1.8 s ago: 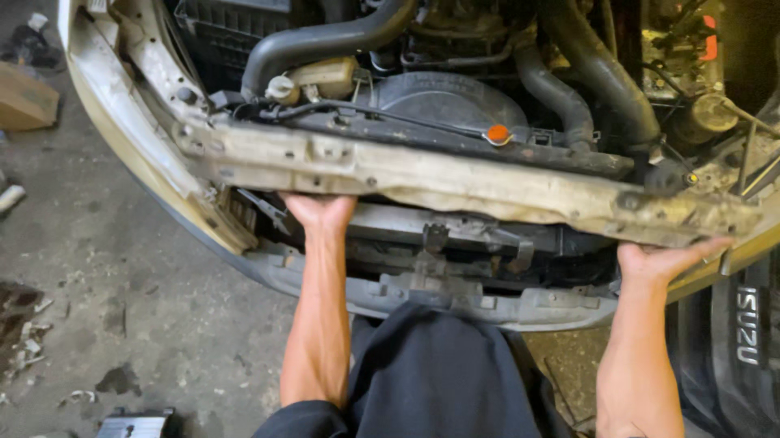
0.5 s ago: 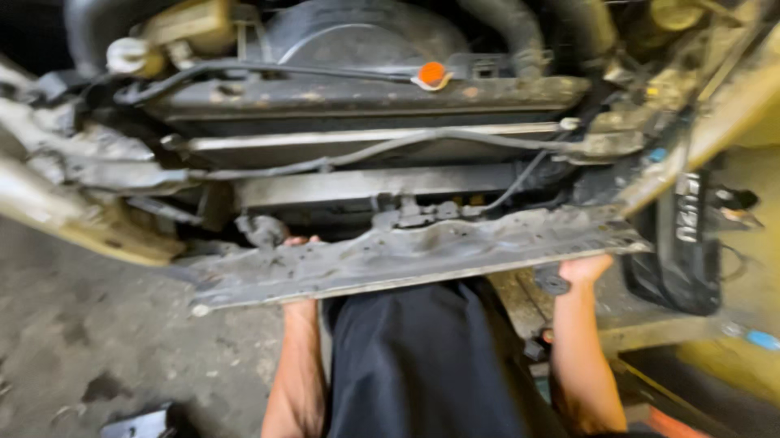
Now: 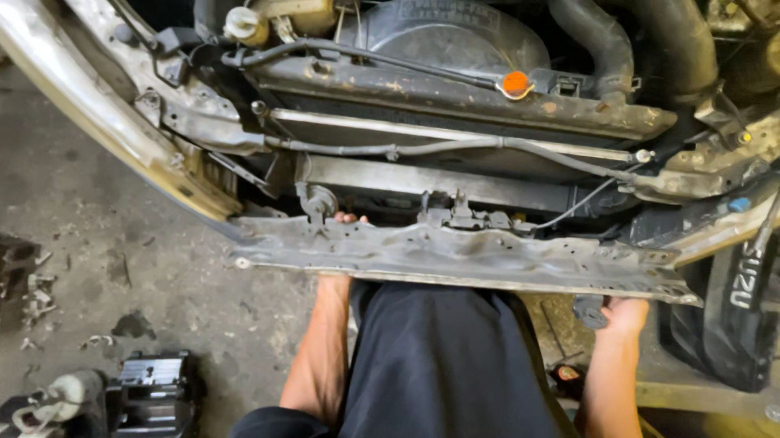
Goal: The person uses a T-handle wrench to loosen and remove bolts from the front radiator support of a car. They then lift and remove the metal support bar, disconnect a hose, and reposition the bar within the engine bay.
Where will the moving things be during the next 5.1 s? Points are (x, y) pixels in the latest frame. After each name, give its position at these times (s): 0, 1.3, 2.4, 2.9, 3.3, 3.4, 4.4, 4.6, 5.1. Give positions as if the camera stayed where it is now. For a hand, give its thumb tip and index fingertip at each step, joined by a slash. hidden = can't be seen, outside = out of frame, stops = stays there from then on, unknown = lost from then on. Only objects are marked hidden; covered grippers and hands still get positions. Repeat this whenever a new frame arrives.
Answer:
long metal radiator support bar: (457, 258) (440, 253) (423, 236) (364, 246) (368, 245) (369, 242) (395, 235) (393, 233) (388, 248)
thin gray corrugated hose: (445, 145) (445, 145) (445, 145) (445, 145) (451, 129) (455, 128) (341, 117) (425, 166) (425, 166)
left hand: (312, 215)/(331, 214) (305, 214)/(330, 200) (271, 208)/(297, 184) (231, 219)/(248, 189) (271, 198)/(259, 186) (271, 197)/(259, 187) (278, 207)/(256, 200) (278, 210)/(256, 203) (253, 228)/(225, 211)
right hand: (642, 265)/(630, 249) outside (294, 158)/(307, 143) (292, 147)/(293, 141) (300, 158)/(276, 141) (304, 154)/(282, 136) (302, 119)/(277, 105) (310, 123)/(291, 89) (607, 268)/(629, 287)

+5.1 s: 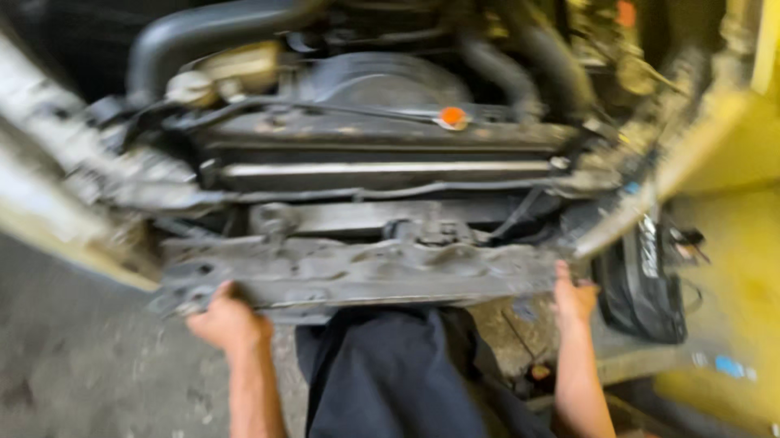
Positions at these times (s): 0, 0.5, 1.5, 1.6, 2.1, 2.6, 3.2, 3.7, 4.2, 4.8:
long metal radiator support bar: (378, 274) (383, 283) (420, 120) (434, 100) (453, 46) (454, 49) (456, 15) (459, 27) stops
left hand: (232, 283)/(199, 271) (206, 295)/(188, 287) outside outside outside outside outside (470, 110)/(452, 99) (518, 198)/(522, 187) (532, 193)/(532, 189)
right hand: (560, 255)/(580, 268) (568, 284)/(561, 285) (690, 212)/(641, 209) (693, 205)/(635, 199) (696, 112)/(633, 123) (657, 151)/(620, 152) (629, 150)/(595, 158) (600, 197)/(580, 195) (562, 195)/(569, 194) (563, 194)/(568, 194)

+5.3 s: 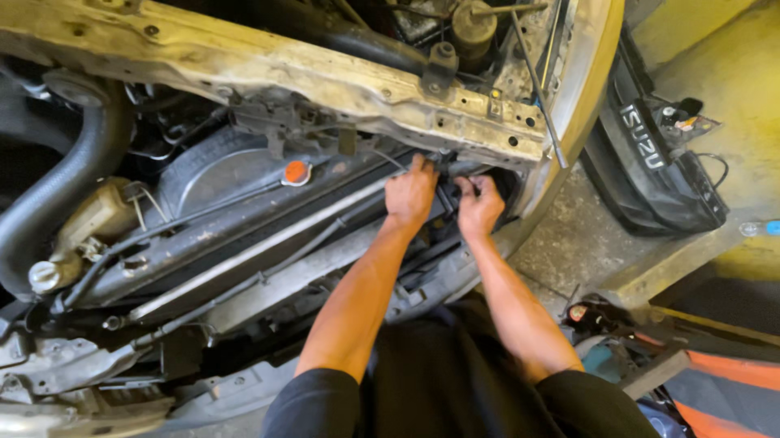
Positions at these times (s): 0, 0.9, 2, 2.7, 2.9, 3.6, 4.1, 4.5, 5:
long metal radiator support bar: (262, 63) (262, 63) (262, 63) (262, 63) (259, 57) (242, 34) (238, 14) (237, 30) (239, 42)
thin gray corrugated hose: (305, 249) (305, 244) (305, 244) (308, 243) (305, 240) (300, 228) (291, 205) (293, 212) (290, 199)
left hand: (436, 174)/(428, 173) (437, 177)/(437, 164) (439, 178)/(432, 170) (435, 166)/(428, 162) (439, 166)/(431, 165) (422, 176)/(405, 149) (401, 141)/(391, 132) (392, 148)/(384, 124) (390, 132)/(382, 123)
right hand: (461, 172)/(469, 175) (454, 179)/(461, 172) (455, 180)/(462, 174) (465, 169)/(490, 108) (474, 170)/(480, 75) (500, 95)/outside (506, 68)/outside (484, 82)/outside (481, 100)/(459, 22)

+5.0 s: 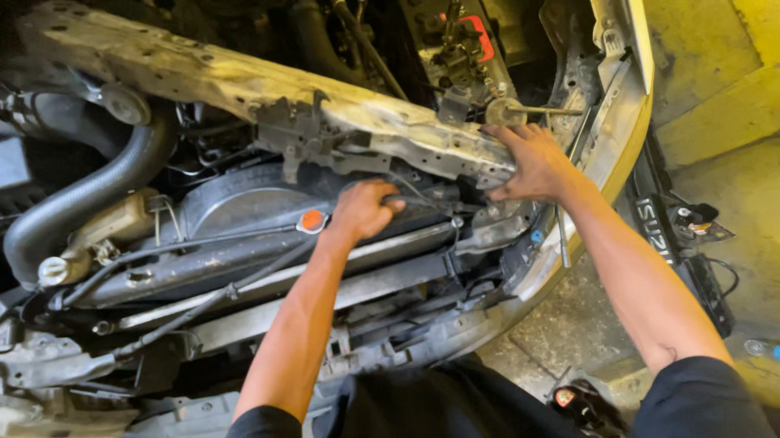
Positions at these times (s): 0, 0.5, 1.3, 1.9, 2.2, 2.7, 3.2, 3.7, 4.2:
long metal radiator support bar: (280, 97) (340, 100) (320, 70) stops
thin gray corrugated hose: (292, 253) (287, 247) (300, 229) (286, 251) (297, 243) (294, 243) (297, 258) (269, 235) (251, 226)
left hand: (401, 207)/(396, 195) (382, 218)/(383, 197) (123, 305)/(147, 297) (116, 351)/(90, 354) (122, 347)/(92, 353) (116, 350)/(95, 354) (113, 347)/(92, 350) (70, 364)/(59, 366) (12, 356)/outside
right hand: (493, 198)/(484, 126) (476, 193)/(485, 128) (381, 222)/(383, 202) (147, 330)/(134, 315) (145, 330)/(139, 314) (123, 322)/(127, 312) (124, 338)/(124, 326) (100, 314)/(87, 304) (72, 276)/(53, 276)

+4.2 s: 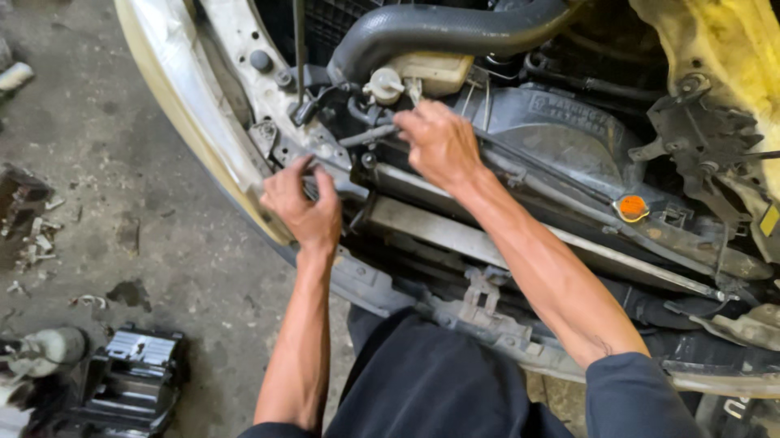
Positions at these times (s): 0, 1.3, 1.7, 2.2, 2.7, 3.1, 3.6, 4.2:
thin gray corrugated hose: (542, 186) (535, 184) (528, 170) (527, 196) (535, 204) stops
left hand: (321, 170)/(312, 158) (373, 153)/(365, 121) (378, 143)/(370, 115) (394, 170)/(378, 135) (605, 300)/(612, 279) (621, 292)/(617, 278) (621, 285)/(623, 276) (623, 279)/(626, 267)
right hand: (409, 134)/(400, 124) (476, 207)/(490, 195) (511, 153)/(519, 149) (508, 277)/(527, 262) (616, 386)/(628, 383) (658, 394)/(663, 388) (653, 359)/(653, 353) (717, 304)/(757, 305)

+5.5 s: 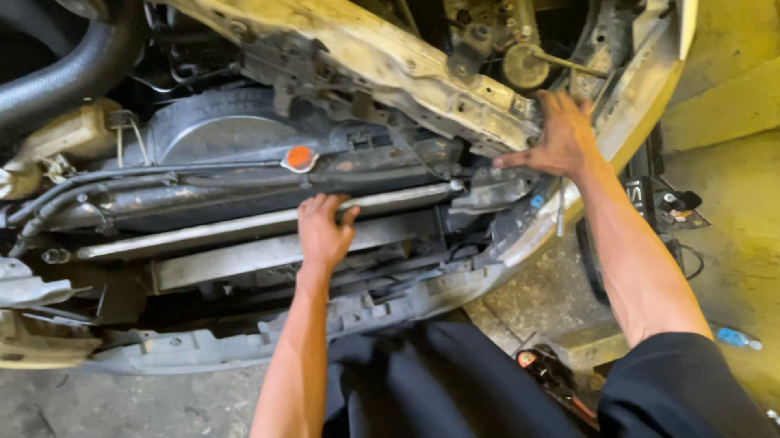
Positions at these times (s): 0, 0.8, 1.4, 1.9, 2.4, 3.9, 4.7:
long metal radiator support bar: (360, 51) (314, 88) (334, 51) (329, 66) stops
T-handle wrench: (563, 189) (563, 189) (563, 189) (563, 189) (573, 133) (680, 114) outside
left hand: (356, 208)/(348, 200) (245, 83)/(238, 91) (271, 2)/(255, 11) (255, 82)/(238, 73) (449, 211)/(432, 199) outside outside
right hand: (498, 169)/(538, 93) (464, 247)/(512, 190) (443, 236)/(498, 193) (503, 218)/(516, 210) (561, 176)/(567, 180) (685, 157)/(686, 146) (717, 30)/(699, 31)

